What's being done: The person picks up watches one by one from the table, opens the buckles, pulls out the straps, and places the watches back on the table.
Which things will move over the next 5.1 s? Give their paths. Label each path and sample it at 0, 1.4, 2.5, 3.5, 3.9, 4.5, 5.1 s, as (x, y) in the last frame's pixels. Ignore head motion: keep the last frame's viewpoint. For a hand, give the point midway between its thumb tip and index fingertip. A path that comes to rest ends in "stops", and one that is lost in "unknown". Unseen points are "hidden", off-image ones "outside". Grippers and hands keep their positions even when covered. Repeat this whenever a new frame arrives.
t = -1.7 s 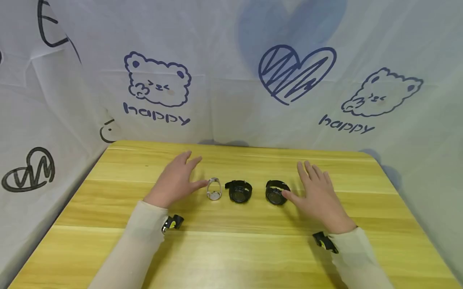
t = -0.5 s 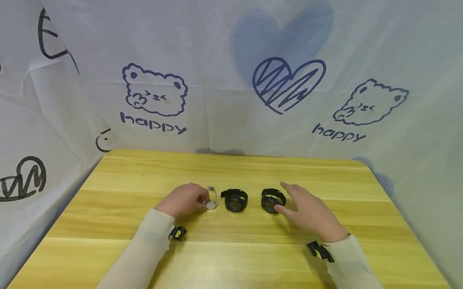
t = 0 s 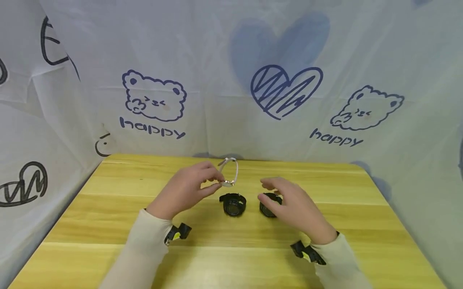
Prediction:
small silver watch with white strap: (229, 176) (241, 199) (238, 196) (238, 198) stops
left hand: (222, 184) (239, 198) (240, 195) (243, 197) stops
right hand: (256, 186) (244, 196) (243, 195) (243, 197) (242, 197) (245, 198) (245, 200)

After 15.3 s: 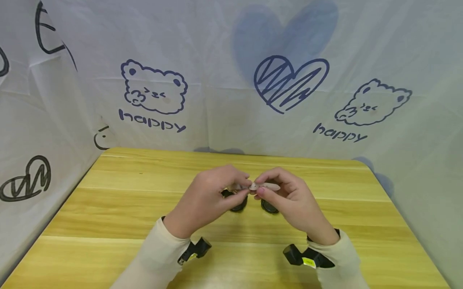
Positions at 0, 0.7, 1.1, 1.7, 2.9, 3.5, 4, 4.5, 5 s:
small silver watch with white strap: (253, 188) (253, 194) (254, 196) (250, 189) (251, 191) (248, 189) (243, 183) (240, 186) (240, 189)
left hand: (246, 187) (247, 196) (247, 197) (247, 187) (254, 187) (248, 187) stops
right hand: (255, 185) (252, 192) (251, 195) (252, 188) (254, 188) (249, 188) (252, 183) (250, 185) (253, 187)

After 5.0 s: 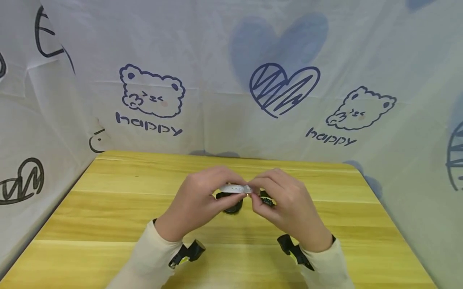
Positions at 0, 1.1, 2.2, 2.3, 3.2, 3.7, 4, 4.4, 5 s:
small silver watch with white strap: (237, 189) (239, 189) (246, 192) (245, 191) (245, 188) (242, 186) (240, 188) (222, 198) (202, 207)
left hand: (244, 188) (243, 187) (242, 183) (243, 184) (239, 181) (234, 179) (232, 173) (214, 167) (197, 186)
right hand: (249, 188) (245, 186) (247, 185) (245, 186) (249, 184) (250, 182) (248, 178) (231, 176) (209, 183)

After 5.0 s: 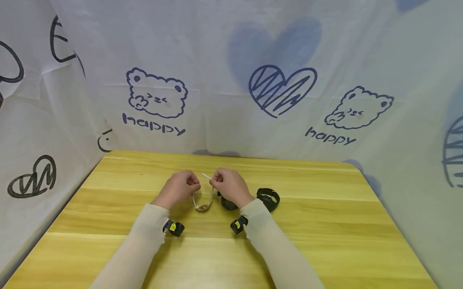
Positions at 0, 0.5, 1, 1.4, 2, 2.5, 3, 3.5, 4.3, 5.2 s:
black digital sports watch: (229, 202) (229, 202) (229, 202) (229, 202) (230, 199) (232, 197) (239, 168) (231, 175) (232, 183) (235, 186)
left hand: (199, 183) (197, 185) (201, 164) (214, 173) (220, 190) (222, 188) (222, 166) (218, 158) (232, 181) (236, 184)
right hand: (211, 181) (221, 175) (245, 178) (243, 184) (237, 198) (238, 198) (246, 177) (240, 184) (238, 176) (238, 184)

